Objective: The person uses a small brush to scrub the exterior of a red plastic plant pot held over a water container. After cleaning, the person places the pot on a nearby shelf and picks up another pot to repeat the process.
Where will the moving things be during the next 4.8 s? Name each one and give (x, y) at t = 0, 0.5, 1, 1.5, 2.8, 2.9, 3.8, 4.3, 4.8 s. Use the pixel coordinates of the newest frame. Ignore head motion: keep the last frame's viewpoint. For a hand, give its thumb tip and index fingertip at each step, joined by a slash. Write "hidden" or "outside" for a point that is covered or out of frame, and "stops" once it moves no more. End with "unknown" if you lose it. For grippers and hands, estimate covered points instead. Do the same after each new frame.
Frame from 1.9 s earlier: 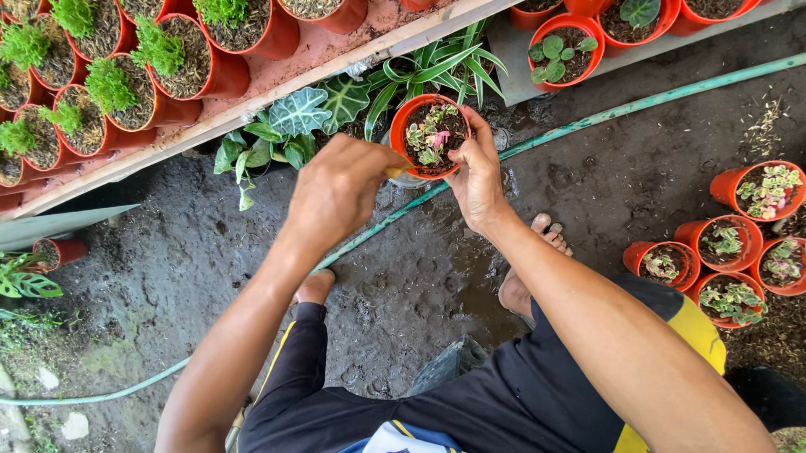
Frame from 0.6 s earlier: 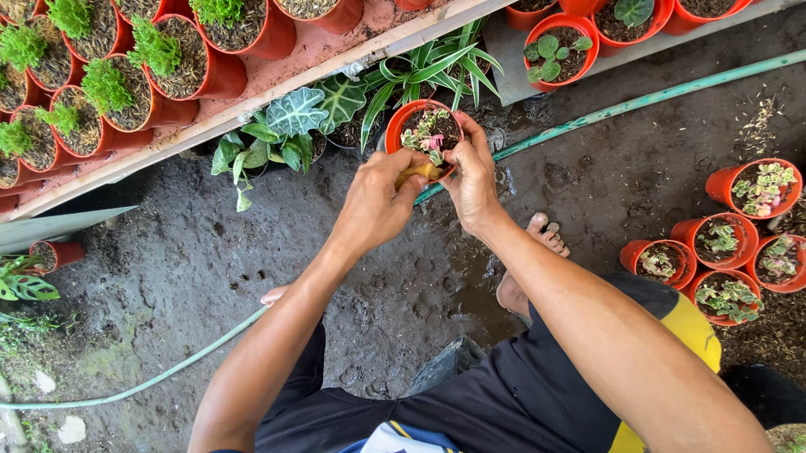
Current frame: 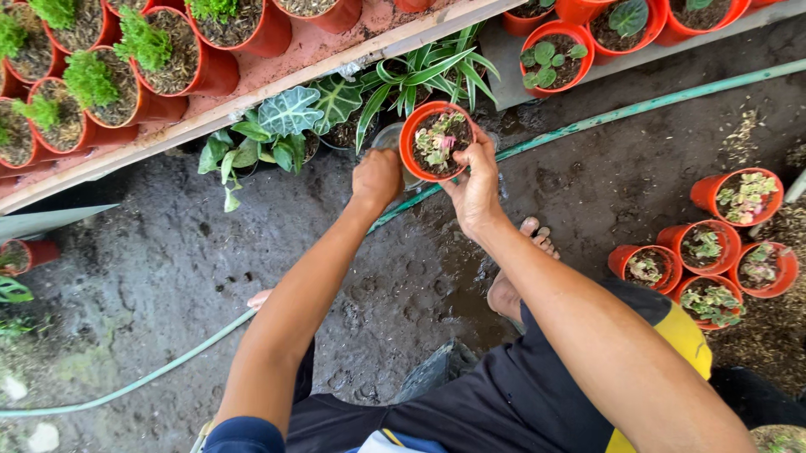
red plastic pot with pink and green variegated plant: (437, 141) (440, 153) (437, 159) (434, 156) (480, 128) (489, 119) (479, 112) (476, 109) (471, 115)
small yellow scrubbing sponge: (393, 164) (376, 162) (439, 197) (386, 163) (405, 133) (409, 134) (458, 154) (441, 124) hidden
left hand: (398, 164)/(397, 156) (386, 168)/(391, 144) (426, 199)/(439, 190) (393, 164)/(392, 155) (424, 126)/(421, 120) (437, 149)/(430, 142) (440, 150)/(462, 141) (423, 121)/(441, 113) (435, 141)/(431, 134)
right hand: (463, 151)/(466, 123) (463, 163)/(455, 127) (463, 165)/(448, 144) (460, 168)/(452, 141) (523, 122)/(495, 125) (526, 119)/(503, 119) (506, 120)/(512, 109) (506, 118)/(501, 111) (501, 123)/(498, 119)

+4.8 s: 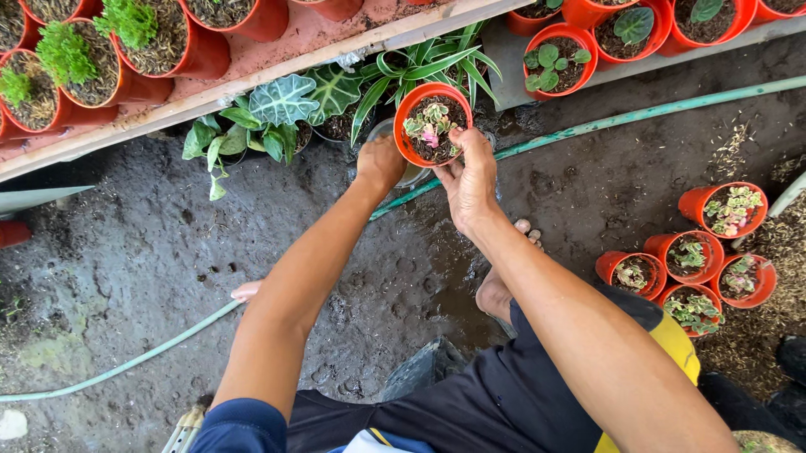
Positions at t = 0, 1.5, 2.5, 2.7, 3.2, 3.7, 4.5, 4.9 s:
red plastic pot with pink and green variegated plant: (433, 125) (411, 144) (414, 143) (419, 144) (416, 147) (408, 149) stops
small yellow scrubbing sponge: hidden (364, 153) (401, 170) (343, 166) (353, 171) (364, 176) hidden hidden
left hand: (404, 146)/(401, 139) (354, 166)/(381, 155) (394, 175)/(405, 168) (344, 161)/(354, 154) (386, 163)/(382, 153) (358, 173)/(373, 163) (367, 177)/(363, 172) (389, 172)/(386, 164)
right hand: (459, 134)/(460, 130) (433, 146)/(428, 148) (438, 149)/(437, 146) (445, 150)/(438, 146) (442, 153)/(438, 151) (430, 153)/(421, 152) (431, 154)/(418, 150) (434, 154)/(418, 146)

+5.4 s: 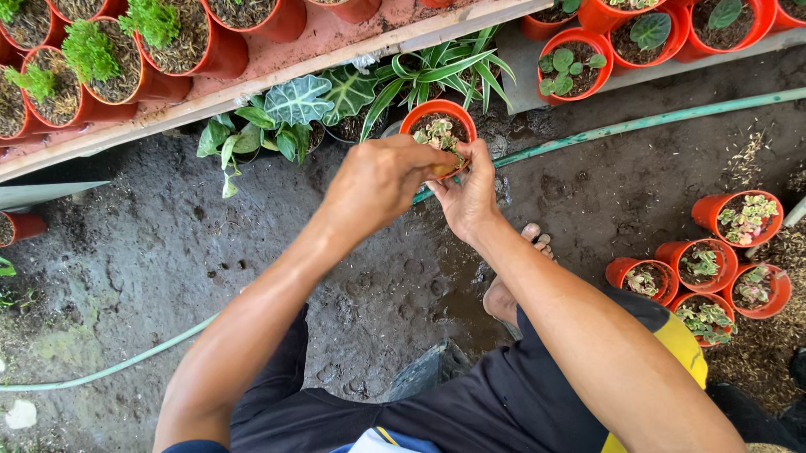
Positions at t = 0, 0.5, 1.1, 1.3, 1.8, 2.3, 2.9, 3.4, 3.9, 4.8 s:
red plastic pot with pink and green variegated plant: (437, 137) (440, 136) (436, 131) (437, 131) (435, 136) (432, 134) (430, 132) (439, 127) (462, 121) (448, 127)
small yellow scrubbing sponge: (443, 167) (438, 131) (382, 130) (384, 127) (381, 140) (419, 174) hidden hidden hidden (460, 154)
left hand: (434, 165)/(453, 154) (420, 141)/(441, 128) (389, 133)/(389, 118) (397, 137)/(387, 118) (372, 156)/(383, 136) (401, 190)/(418, 162) (409, 184)/(418, 164) (393, 172)/(410, 149) (420, 148)/(420, 137) (434, 149)/(462, 141)
right hand: (466, 145)/(448, 146) (467, 136)/(448, 135) (465, 136)/(442, 128) (469, 130)/(439, 126) (462, 138)/(455, 128) (459, 145)/(450, 109) (459, 143)/(454, 109) (468, 135)/(457, 122) (488, 130)/(477, 126) (475, 130)/(460, 137)

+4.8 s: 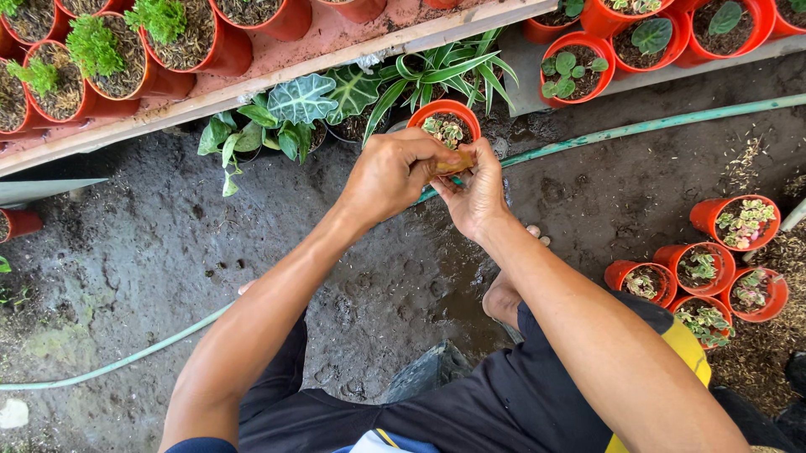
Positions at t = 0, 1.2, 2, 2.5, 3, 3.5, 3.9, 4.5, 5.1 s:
small yellow scrubbing sponge: (453, 164) hidden (459, 160) (426, 142) (405, 147) (390, 151) (429, 133) (402, 121) (398, 138)
left hand: (429, 159)/(455, 152) (429, 166)/(419, 151) (443, 162)/(468, 145) (415, 148)/(427, 131) (410, 155)/(407, 149) (395, 157)/(402, 145) (429, 147)/(436, 124) (409, 115)/(410, 105) (423, 159)/(420, 149)

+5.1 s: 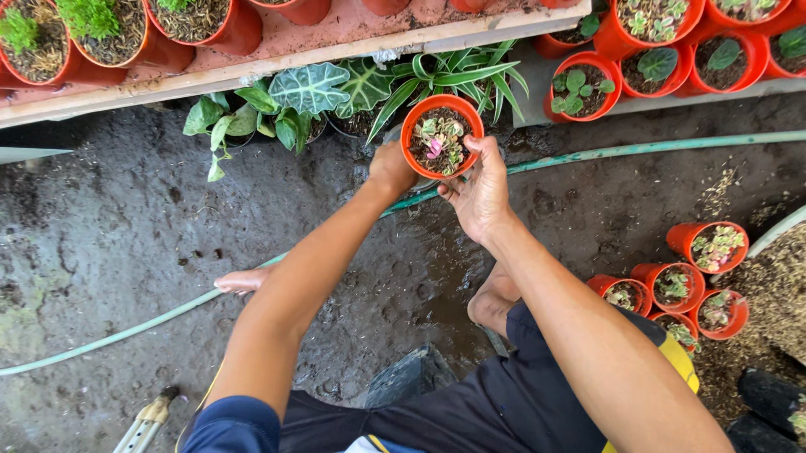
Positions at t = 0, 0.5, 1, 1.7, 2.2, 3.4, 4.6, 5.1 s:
red plastic pot with pink and green variegated plant: (442, 136) (445, 132) (442, 134) (438, 137) (438, 139) (432, 142) (438, 132) (426, 118)
small yellow scrubbing sponge: (405, 142) (398, 151) (413, 123) (377, 88) hidden hidden hidden (396, 166)
left hand: (421, 163)/(418, 153) (404, 156)/(411, 139) (418, 126)/(415, 110) (382, 94)/(384, 76) (439, 157)/(430, 128) (424, 119)/(440, 112) (436, 163)/(424, 129) (401, 177)/(407, 153)
right hand: (474, 139)/(455, 144) (477, 137)/(455, 142) (470, 138)/(450, 145) (471, 139)/(449, 145) (473, 138)/(454, 144) (461, 140)/(441, 142) (472, 132)/(452, 139) (455, 127)/(435, 131)

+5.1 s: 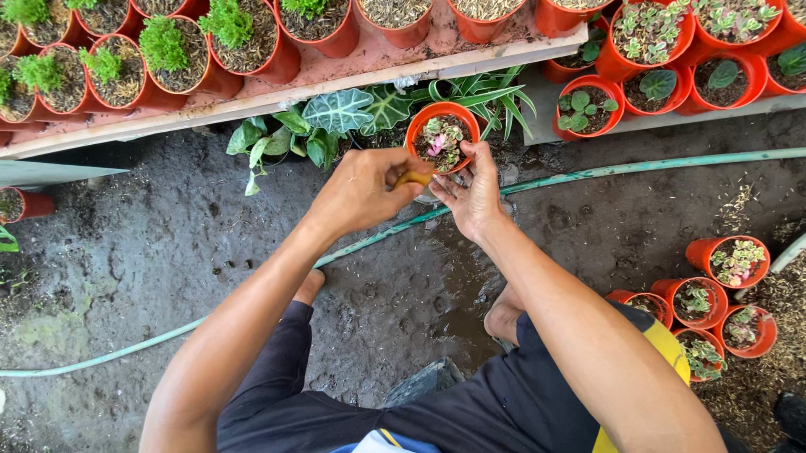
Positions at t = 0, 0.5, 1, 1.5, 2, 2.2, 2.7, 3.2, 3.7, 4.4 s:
red plastic pot with pink and green variegated plant: (442, 138) (428, 144) (437, 141) (443, 138) (449, 135) (455, 131) (447, 136) (444, 137) (448, 135) (460, 128)
small yellow scrubbing sponge: (413, 179) (423, 158) (404, 134) (403, 151) (403, 164) (402, 168) (444, 147) (402, 95) (407, 132) (413, 177)
left hand: (418, 189)/(424, 168) (409, 159)/(428, 149) (402, 139)/(407, 122) (430, 183)/(431, 175) (434, 177)/(435, 172) (409, 176)/(413, 160) (426, 154)/(445, 139) (401, 109)/(401, 94) (437, 180)/(434, 170) (420, 185)/(427, 167)
right hand: (469, 145)/(451, 150) (455, 150)/(436, 157) (462, 149)/(441, 154) (474, 143)/(458, 147) (477, 144)/(458, 149) (482, 143)/(464, 148) (472, 146)/(451, 154) (470, 148)/(449, 156) (477, 142)/(454, 152) (487, 141)/(466, 149)

